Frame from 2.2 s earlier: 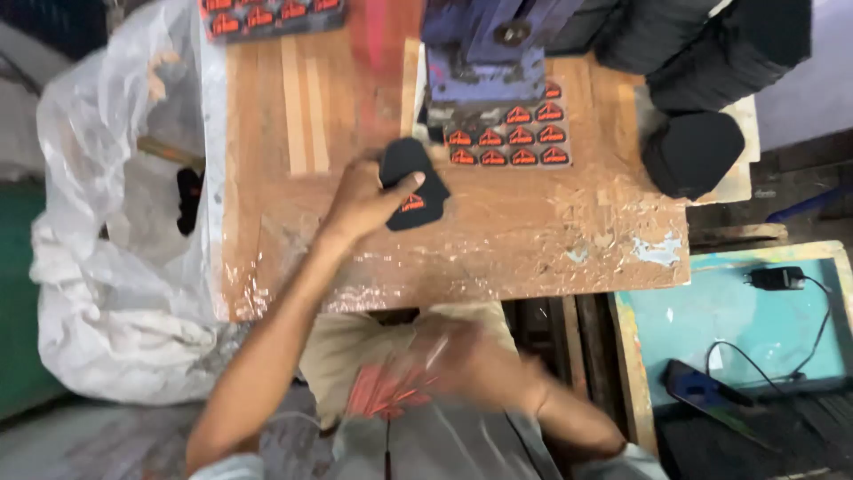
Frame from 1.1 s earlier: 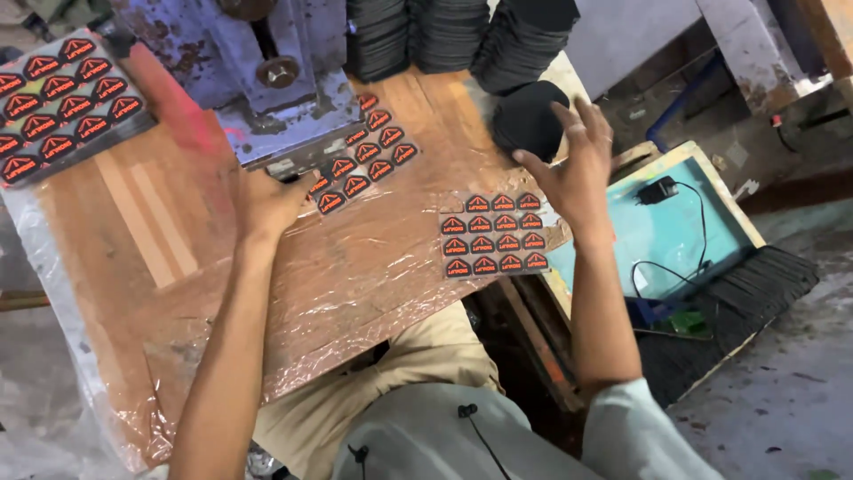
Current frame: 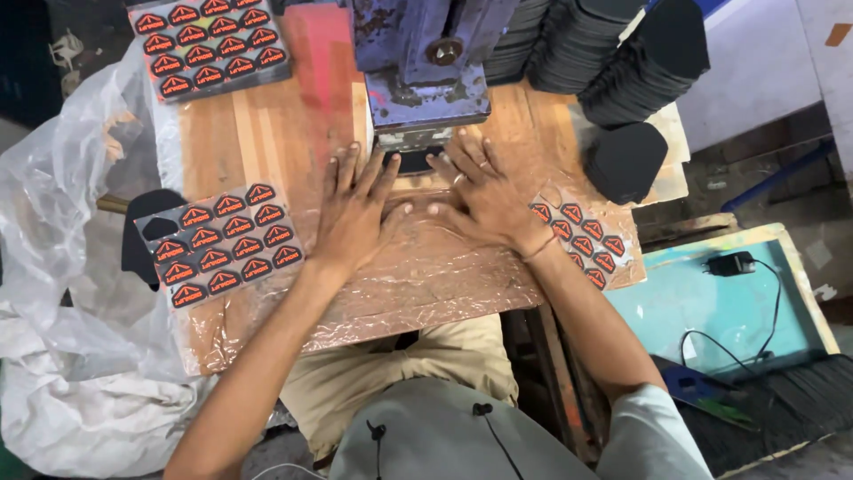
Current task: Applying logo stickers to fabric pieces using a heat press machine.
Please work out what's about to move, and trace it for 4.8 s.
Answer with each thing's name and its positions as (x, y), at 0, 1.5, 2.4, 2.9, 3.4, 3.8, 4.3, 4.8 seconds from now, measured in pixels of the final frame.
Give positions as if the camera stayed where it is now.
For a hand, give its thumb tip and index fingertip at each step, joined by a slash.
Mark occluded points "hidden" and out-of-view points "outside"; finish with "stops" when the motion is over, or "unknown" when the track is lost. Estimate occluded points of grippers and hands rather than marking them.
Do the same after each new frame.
clear sheet of orange logo stickers: (577, 241) (454, 158) (465, 155) (465, 155) (465, 155) (465, 155) (465, 155) (460, 148)
clear sheet of orange logo stickers: (221, 245) (221, 245) (221, 245) (303, 299) (411, 243) (507, 279) (531, 222) (585, 231)
black fabric piece: (151, 233) (151, 233) (151, 233) (229, 300) (370, 245) (382, 235) (151, 216) hidden
black fabric piece: (413, 160) (398, 156) (401, 154) (401, 154) (401, 154) (401, 154) (401, 154) (395, 141)
left hand: (409, 208)/(395, 157) (409, 207)/(394, 164) (379, 217)/(367, 175) (262, 321)/(232, 284) (383, 206)/(387, 200) (378, 206)/(382, 196) (165, 224)/(144, 209) (420, 150)/(396, 106)
right hand: (431, 212)/(434, 155) (488, 151)/(489, 132) (503, 168)/(509, 137) (454, 284)/(470, 217) (447, 239)/(447, 226) (537, 263)/(541, 259) (574, 209)/(584, 193) (636, 177)/(690, 142)

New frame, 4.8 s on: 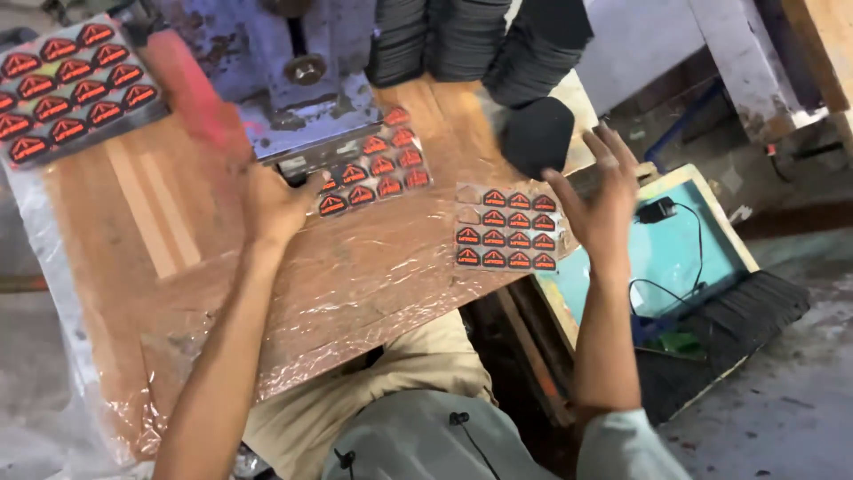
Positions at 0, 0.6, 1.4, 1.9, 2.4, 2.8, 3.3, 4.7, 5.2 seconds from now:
clear sheet of orange logo stickers: (371, 169) (186, 316) (110, 305) (110, 305) (110, 305) (110, 305) (110, 305) (342, 263) (434, 213)
clear sheet of orange logo stickers: (507, 228) (507, 228) (507, 228) (562, 253) (373, 166) (366, 158) (369, 157) (303, 167) (303, 167)
black fabric piece: (296, 173) (92, 300) (18, 297) (18, 297) (18, 297) (18, 297) (18, 297) (306, 279) (271, 258)
black fabric piece: (538, 135) (355, 244) (327, 181) (320, 182) (301, 181) (293, 185) (300, 180) (240, 186) (240, 186)
left hand: (333, 175)/(298, 134) (119, 316)/(103, 311) (330, 229)/(308, 181) (328, 233)/(306, 190) (313, 226)/(303, 186) (327, 227)/(311, 188) (331, 226)/(319, 187) (301, 224)/(300, 250) (331, 277)/(322, 247)
right hand: (548, 173)/(589, 134) (403, 304)/(397, 268) (354, 232)/(349, 183) (574, 259)/(578, 248) (406, 160)/(401, 148) (396, 148)/(399, 135) (398, 144)/(402, 133) (372, 249)/(341, 224) (454, 221)/(460, 206)

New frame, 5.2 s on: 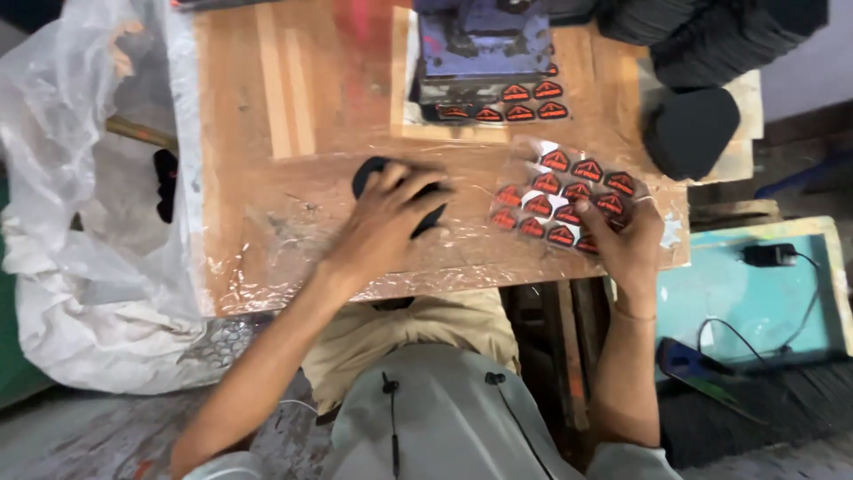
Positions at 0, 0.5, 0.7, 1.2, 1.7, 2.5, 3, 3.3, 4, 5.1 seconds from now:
clear sheet of orange logo stickers: (565, 200) (591, 221) (606, 239) (635, 250) (635, 250) (635, 250) (677, 280) (508, 173) (523, 110) (552, 128)
clear sheet of orange logo stickers: (508, 100) (508, 100) (529, 117) (440, 175) (273, 182) stops
black fabric piece: (433, 109) (433, 109) (456, 106) (375, 165) (197, 181) stops
black fabric piece: (693, 131) (693, 131) (693, 131) (753, 155) (486, 198) (476, 133) (474, 133) (473, 117) (454, 121) (462, 130)
left hand: (444, 232)/(443, 199) (443, 138)/(404, 68) (473, 118)/(454, 67) (371, 195)/(349, 134) (257, 183)/(168, 119) (455, 181)/(449, 130) (448, 183)/(444, 135) (445, 181)/(447, 126) (449, 170)/(452, 131) (270, 182)/(206, 139)
right hand: (577, 213)/(588, 201) (634, 217)/(643, 212) (652, 229)/(691, 209) (689, 191)/(726, 161) (462, 293)/(489, 229) (479, 186)/(490, 143) (692, 283)/(699, 274) (541, 184)/(547, 156) (549, 110)/(551, 98) (592, 204)/(600, 173)

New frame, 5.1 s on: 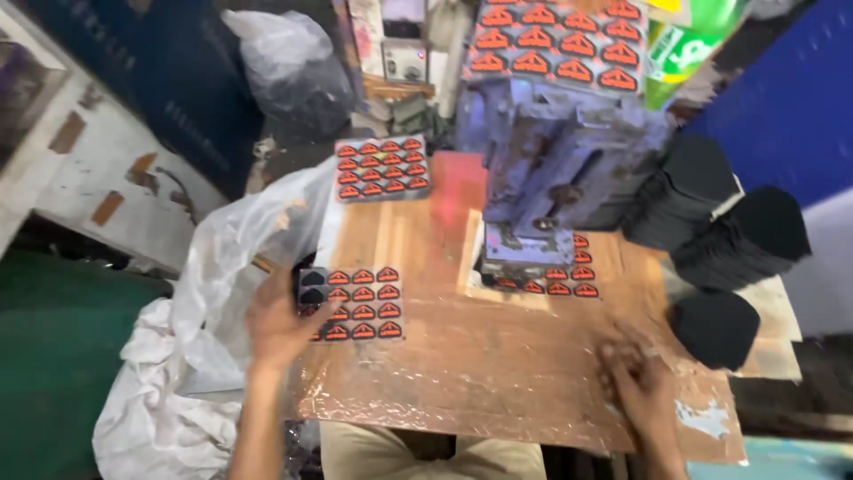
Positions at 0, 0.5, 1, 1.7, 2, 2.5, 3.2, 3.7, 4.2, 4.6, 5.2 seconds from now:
clear sheet of orange logo stickers: (553, 276) (553, 276) (553, 276) (553, 276) (553, 276) (507, 274) (331, 311) stops
clear sheet of orange logo stickers: (352, 304) (505, 345) (570, 352) (634, 359) (640, 374) (635, 389) (635, 389) (635, 389) (635, 389) (688, 436) (532, 266)
black fabric piece: (307, 287) (437, 333) (452, 299) (270, 294) hidden hidden hidden hidden hidden hidden hidden
black fabric piece: (490, 279) (490, 279) (490, 279) (490, 279) (490, 279) (465, 249) (274, 299) stops
black fabric piece: (716, 328) (716, 328) (716, 328) (716, 328) (716, 328) (709, 335) (503, 303) (489, 275) (498, 272) (494, 274) (490, 281)
left hand: (341, 303)/(305, 268) (457, 352)/(442, 308) (469, 322)/(453, 266) (292, 295)/(256, 269) (475, 282)/(465, 255) (478, 279)/(465, 235) (374, 303)/(346, 257) (478, 312)/(472, 264) (479, 315)/(473, 270) (482, 317)/(478, 275) (482, 322)/(475, 282)
right hand: (605, 349)/(611, 323) (521, 359)/(524, 326) unknown

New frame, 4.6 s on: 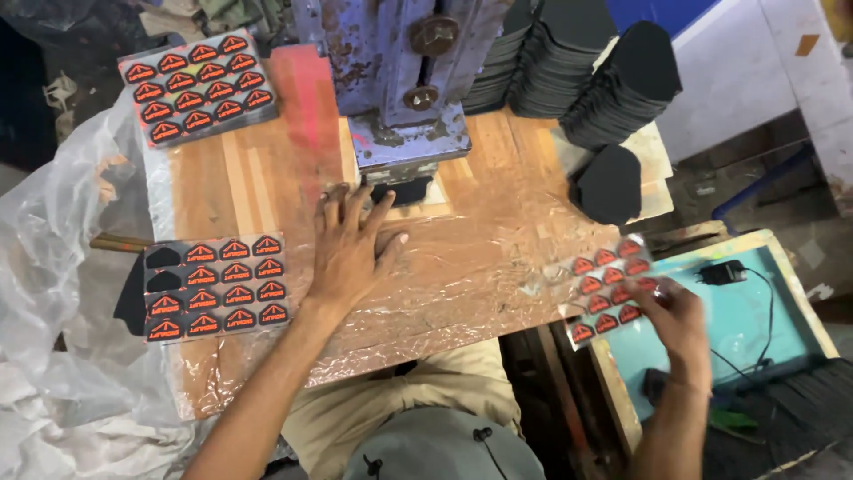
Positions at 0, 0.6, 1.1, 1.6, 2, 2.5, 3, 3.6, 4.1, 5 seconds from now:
clear sheet of orange logo stickers: (216, 285) (216, 285) (216, 285) (216, 285) (216, 314) (423, 260) (478, 269) (534, 259) (573, 269) (573, 269)
clear sheet of orange logo stickers: (609, 289) (443, 170) (463, 159) (465, 161) (480, 165) (480, 165) (480, 165) (480, 165) (487, 158) (236, 254)
black fabric piece: (139, 292) (139, 292) (139, 292) (139, 292) (145, 313) (367, 258) (367, 265) (168, 266) hidden hidden
black fabric piece: (401, 192) (400, 200) (404, 196) (409, 197) (415, 199) (415, 199) (415, 199) (415, 199) (423, 192) (179, 291)
black fabric piece: (609, 183) (609, 183) (609, 183) (609, 183) (609, 183) (609, 183) (609, 183) (609, 183) (638, 187) (401, 195)
left hand: (403, 240)/(388, 196) (405, 245)/(387, 203) (404, 240)/(384, 198) (402, 247)/(384, 203) (179, 324)/(149, 314) (390, 274)/(368, 230) (395, 287)/(364, 209) (196, 275)/(118, 252) (418, 193)/(409, 160) (382, 238)/(357, 186)
right hand: (632, 288)/(644, 281) (473, 167)/(470, 154) (471, 155)/(471, 139) (474, 160)/(474, 140) (514, 251)/(516, 225) (459, 231)/(450, 220) (540, 248)/(533, 251) (571, 252)/(576, 236) (621, 224)/(644, 193) (423, 250)/(423, 193)

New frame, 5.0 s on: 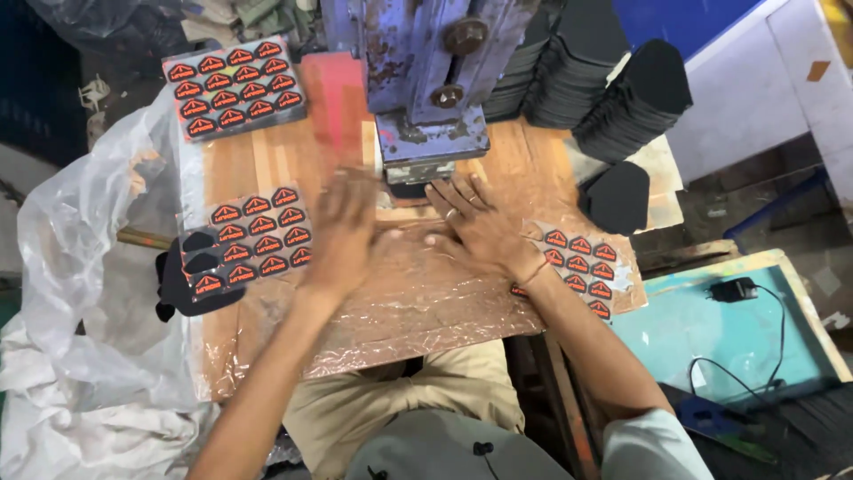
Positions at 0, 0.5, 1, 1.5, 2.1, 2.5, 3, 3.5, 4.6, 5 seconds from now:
clear sheet of orange logo stickers: (573, 269) (573, 269) (642, 300) (454, 183) (480, 158) (482, 159) (483, 152) (483, 152) (483, 152) (479, 160)
clear sheet of orange logo stickers: (247, 243) (247, 243) (247, 243) (247, 243) (247, 243) (247, 243) (256, 235) (397, 273) (546, 251) (570, 278)
black fabric piece: (191, 277) (191, 277) (191, 277) (191, 277) (191, 277) (191, 277) (203, 261) (348, 285) hidden hidden
left hand: (392, 231)/(371, 178) (418, 231)/(402, 187) (418, 233)/(406, 191) (417, 238)/(406, 195) (420, 234)/(403, 190) (420, 235)/(405, 191) (244, 264)/(203, 245) (366, 305)/(346, 260) (213, 250)/(151, 217) (424, 182)/(380, 118)
right hand: (431, 244)/(434, 189) (439, 232)/(441, 185) (645, 304)/(647, 302) (486, 181)/(483, 163) (488, 158)/(486, 138) (488, 158)/(486, 138) (531, 228)/(532, 208) (434, 278)/(427, 245) (580, 244)/(593, 231) (609, 260)/(649, 231)

